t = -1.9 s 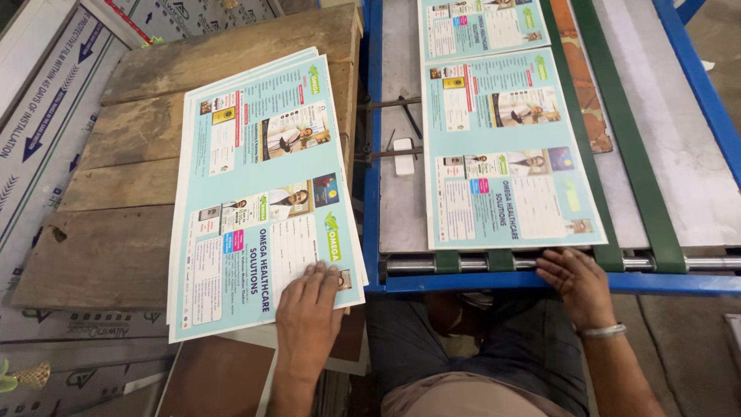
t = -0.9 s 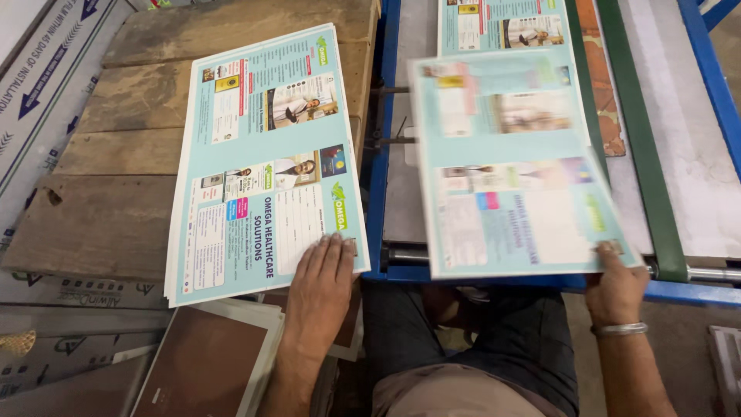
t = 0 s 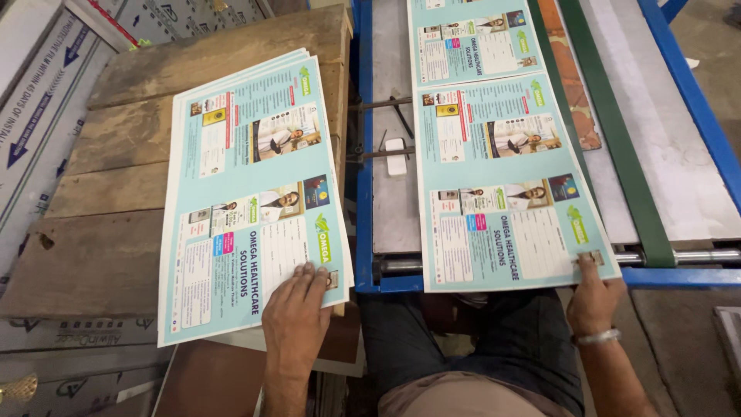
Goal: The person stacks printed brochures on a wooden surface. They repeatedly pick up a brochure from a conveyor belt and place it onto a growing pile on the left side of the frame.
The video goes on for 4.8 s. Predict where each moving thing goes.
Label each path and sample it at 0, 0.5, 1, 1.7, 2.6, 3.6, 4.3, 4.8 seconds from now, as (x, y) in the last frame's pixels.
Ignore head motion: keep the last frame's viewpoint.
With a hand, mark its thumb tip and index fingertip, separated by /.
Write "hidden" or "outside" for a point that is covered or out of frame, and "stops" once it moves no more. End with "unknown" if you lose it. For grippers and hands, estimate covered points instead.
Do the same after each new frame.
light blue Omega brochure: (505, 176) (484, 118) (484, 118) (484, 118) (484, 118) hidden hidden hidden
light blue Omega brochure: (252, 185) (251, 186) (341, 181) (513, 180) (496, 145) (461, 32) stops
light blue Omega brochure: hidden hidden (212, 189) (212, 189) (212, 189) (462, 169) (505, 200) (495, 148)
left hand: (331, 298)/(323, 270) (327, 310)/(322, 272) (444, 308)/(432, 272) (334, 286)/(324, 258) (329, 295)/(324, 263) (344, 283)/(318, 246) (330, 279)/(323, 262) (332, 284)/(324, 261)
right hand: (584, 257)/(584, 250) (554, 247)/(540, 244) (448, 285)/(430, 271) (604, 270)/(603, 266) (560, 239)/(549, 237) (580, 244)/(579, 232) (593, 300)/(589, 298) (565, 238)/(556, 232)

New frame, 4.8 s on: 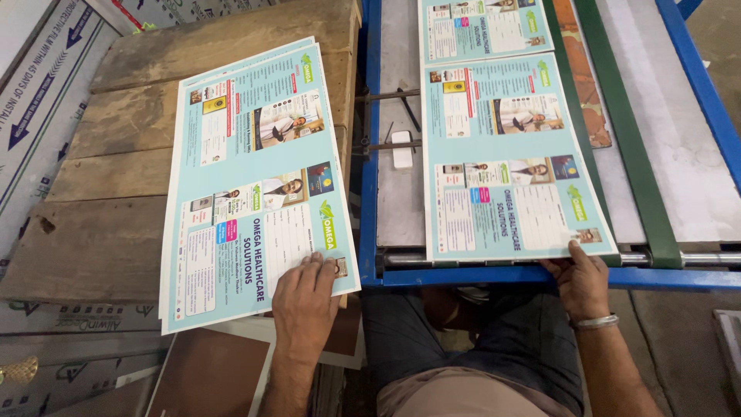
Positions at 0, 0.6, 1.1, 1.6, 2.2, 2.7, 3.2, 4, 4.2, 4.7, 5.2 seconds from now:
light blue Omega brochure: (505, 151) (482, 32) (482, 32) (482, 32) (482, 32) (482, 32) hidden hidden hidden hidden hidden
light blue Omega brochure: (257, 171) (358, 172) (497, 158) (517, 216) (502, 158) (474, 28) (474, 28) (474, 28) (474, 28) (474, 28) hidden
light blue Omega brochure: hidden (251, 167) (251, 167) (251, 167) (251, 167) (210, 194) (436, 166) (505, 209) (505, 185) (499, 135) (465, 30)
light blue Omega brochure: hidden hidden hidden hidden hidden (252, 168) (252, 168) (252, 168) (252, 168) (252, 168) (331, 178)
left hand: (337, 284)/(330, 261) (445, 294)/(441, 262) (343, 280)/(329, 242) (334, 278)/(328, 250) (333, 280)/(327, 256) (326, 263)/(330, 239) (379, 292)/(350, 251) (336, 279)/(332, 253) (337, 280)/(332, 255) (333, 286)/(331, 257) (402, 285)/(403, 256)
right hand: (573, 244)/(564, 238) (462, 283)/(440, 265) (584, 239)/(584, 236) (604, 322)/(605, 316) (572, 243)/(570, 234) (507, 269)/(490, 258) (542, 244)/(552, 243) (581, 312)/(587, 305) (576, 281)/(586, 270) (557, 237)/(545, 234) (462, 292)/(439, 268)

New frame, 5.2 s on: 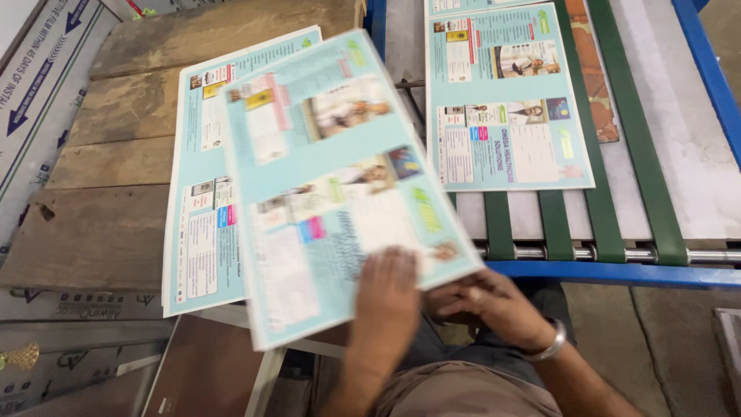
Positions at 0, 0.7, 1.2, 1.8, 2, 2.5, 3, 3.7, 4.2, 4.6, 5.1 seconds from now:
light blue Omega brochure: (338, 174) (530, 171) (517, 192) (510, 120) stops
light blue Omega brochure: (206, 168) (206, 168) (206, 168) (206, 168) (251, 163) (379, 157) (530, 172) (520, 167) (510, 11) stops
light blue Omega brochure: hidden hidden hidden hidden hidden (248, 153) (248, 153) (248, 153) (292, 155) (394, 151) (524, 152)
left hand: (409, 284)/(411, 254) (333, 265)/(332, 244) (337, 273)/(332, 249) (332, 279)/(329, 253) (288, 268)/(291, 242) (451, 304)/(435, 258) (340, 263)/(337, 240) (335, 269)/(336, 250) (328, 289)/(324, 254) (405, 283)/(389, 244) (345, 274)/(326, 244)
right hand: (470, 291)/(446, 266) (606, 265)/(620, 250) (587, 293)/(594, 284) (569, 235)/(553, 233) (556, 252)/(540, 247) (486, 248)/(480, 241) (619, 268)/(624, 256) (599, 256)/(598, 249) (555, 247)/(541, 241) (452, 290)/(433, 264) (602, 237)/(599, 233)

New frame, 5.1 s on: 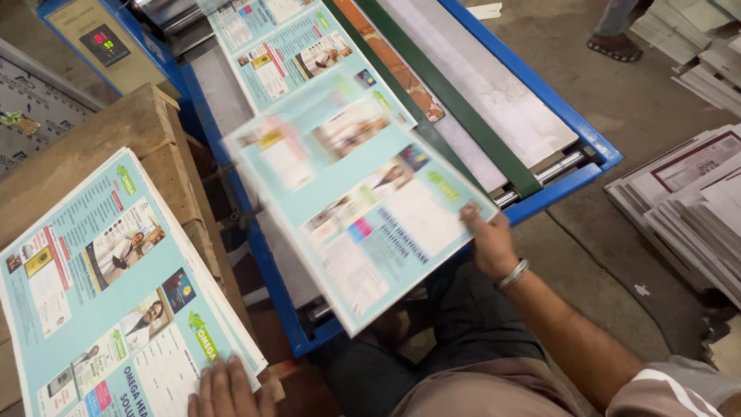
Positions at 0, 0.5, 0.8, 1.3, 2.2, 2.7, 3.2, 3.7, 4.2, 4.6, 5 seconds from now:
light blue Omega brochure: (353, 185) (389, 217) (379, 205) (352, 158) (240, 97) (240, 97) (240, 97) (240, 97) hidden hidden hidden
light blue Omega brochure: (110, 319) (110, 319) (110, 319) (110, 319) (196, 303) (347, 210) (298, 237) (147, 172) stops
light blue Omega brochure: hidden hidden hidden hidden (79, 330) (79, 330) (79, 330) (79, 330) (83, 337) (178, 297) (337, 194)
left hand: (267, 377)/(230, 361) (244, 391)/(222, 369) (241, 392)/(228, 365) (241, 401)/(227, 376) (362, 363)/(321, 325) (249, 384)/(207, 363) (240, 390)/(215, 375) (245, 400)/(219, 374) (209, 413)/(192, 380) (357, 356)/(325, 321) (253, 382)/(224, 358)
right hand: (465, 209)/(462, 206) (506, 261)/(501, 259) (488, 246)/(487, 242) (445, 190)/(449, 182) (382, 289)/(370, 290) (500, 216)/(498, 209) (479, 228)/(476, 219) (447, 207)/(439, 205) (406, 266)/(394, 260) (348, 315)/(337, 303) (462, 219)/(466, 203)

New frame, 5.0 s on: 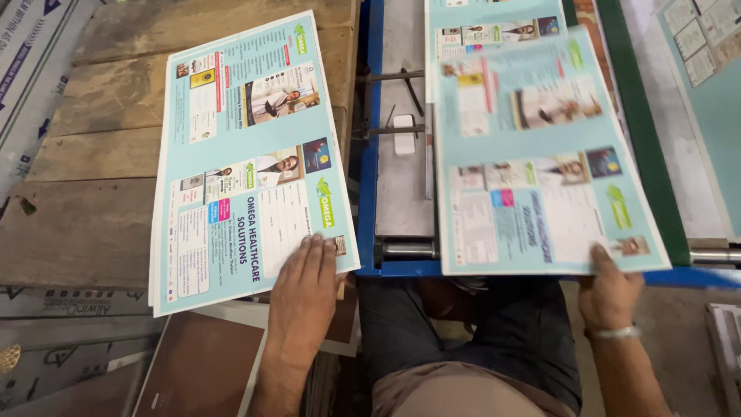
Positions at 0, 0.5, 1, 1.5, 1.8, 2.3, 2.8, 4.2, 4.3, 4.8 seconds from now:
light blue Omega brochure: (538, 151) (525, 162) (519, 90) (519, 90) (519, 90) (519, 90) (519, 90) hidden hidden hidden
light blue Omega brochure: (252, 151) (252, 151) (252, 151) (308, 164) (404, 155) (531, 172) (519, 163) (498, 1) stops
light blue Omega brochure: hidden hidden hidden (244, 154) (244, 154) (244, 154) (244, 154) (488, 149) (527, 142) (528, 188)
left hand: (339, 276)/(327, 242) (330, 279)/(325, 257) (339, 287)/(330, 256) (380, 276)/(372, 244) (425, 306)/(407, 263) (327, 264)/(326, 244) (334, 272)/(332, 253) (352, 278)/(334, 240) (330, 268)/(326, 235) (325, 267)/(324, 246)
right hand: (592, 246)/(604, 234) (573, 263)/(586, 251) (561, 220)/(548, 215) (480, 272)/(458, 258) (507, 242)/(504, 239) (607, 268)/(613, 263) (587, 255)/(591, 245) (578, 230)/(587, 233) (598, 239)/(607, 233) (589, 299)/(591, 290)

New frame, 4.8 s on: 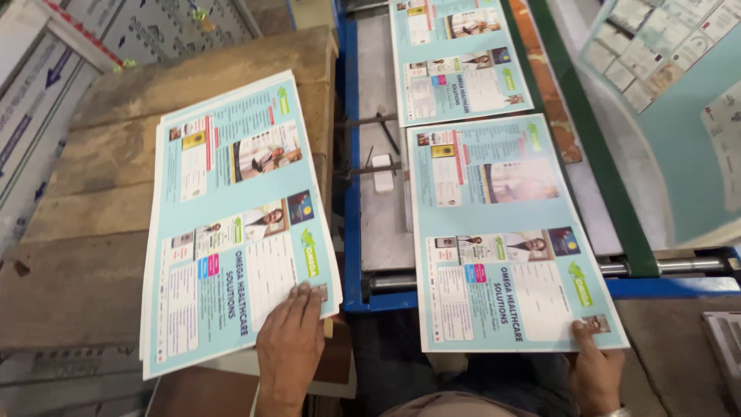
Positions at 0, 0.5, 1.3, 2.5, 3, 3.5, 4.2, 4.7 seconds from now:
light blue Omega brochure: (501, 222) (490, 175) (455, 32) (455, 32) (455, 32) (455, 32) hidden hidden
light blue Omega brochure: (237, 211) (237, 211) (287, 196) (496, 208) (485, 155) (445, 109) stops
light blue Omega brochure: hidden hidden (242, 210) (242, 210) (242, 210) (292, 208) (502, 193) (490, 207)
left hand: (317, 312)/(314, 290) (318, 323)/(314, 298) (359, 294)/(347, 265) (316, 309)/(311, 290) (322, 323)/(314, 296) (366, 306)/(355, 274) (322, 303)/(321, 278) (325, 310)/(319, 285)
right hand: (578, 322)/(580, 314) (551, 249)/(554, 241) (447, 296)/(428, 281) (562, 297)/(564, 289) (537, 241)/(532, 234) (457, 296)/(438, 282) (587, 276)/(591, 265) (570, 295)/(572, 288)

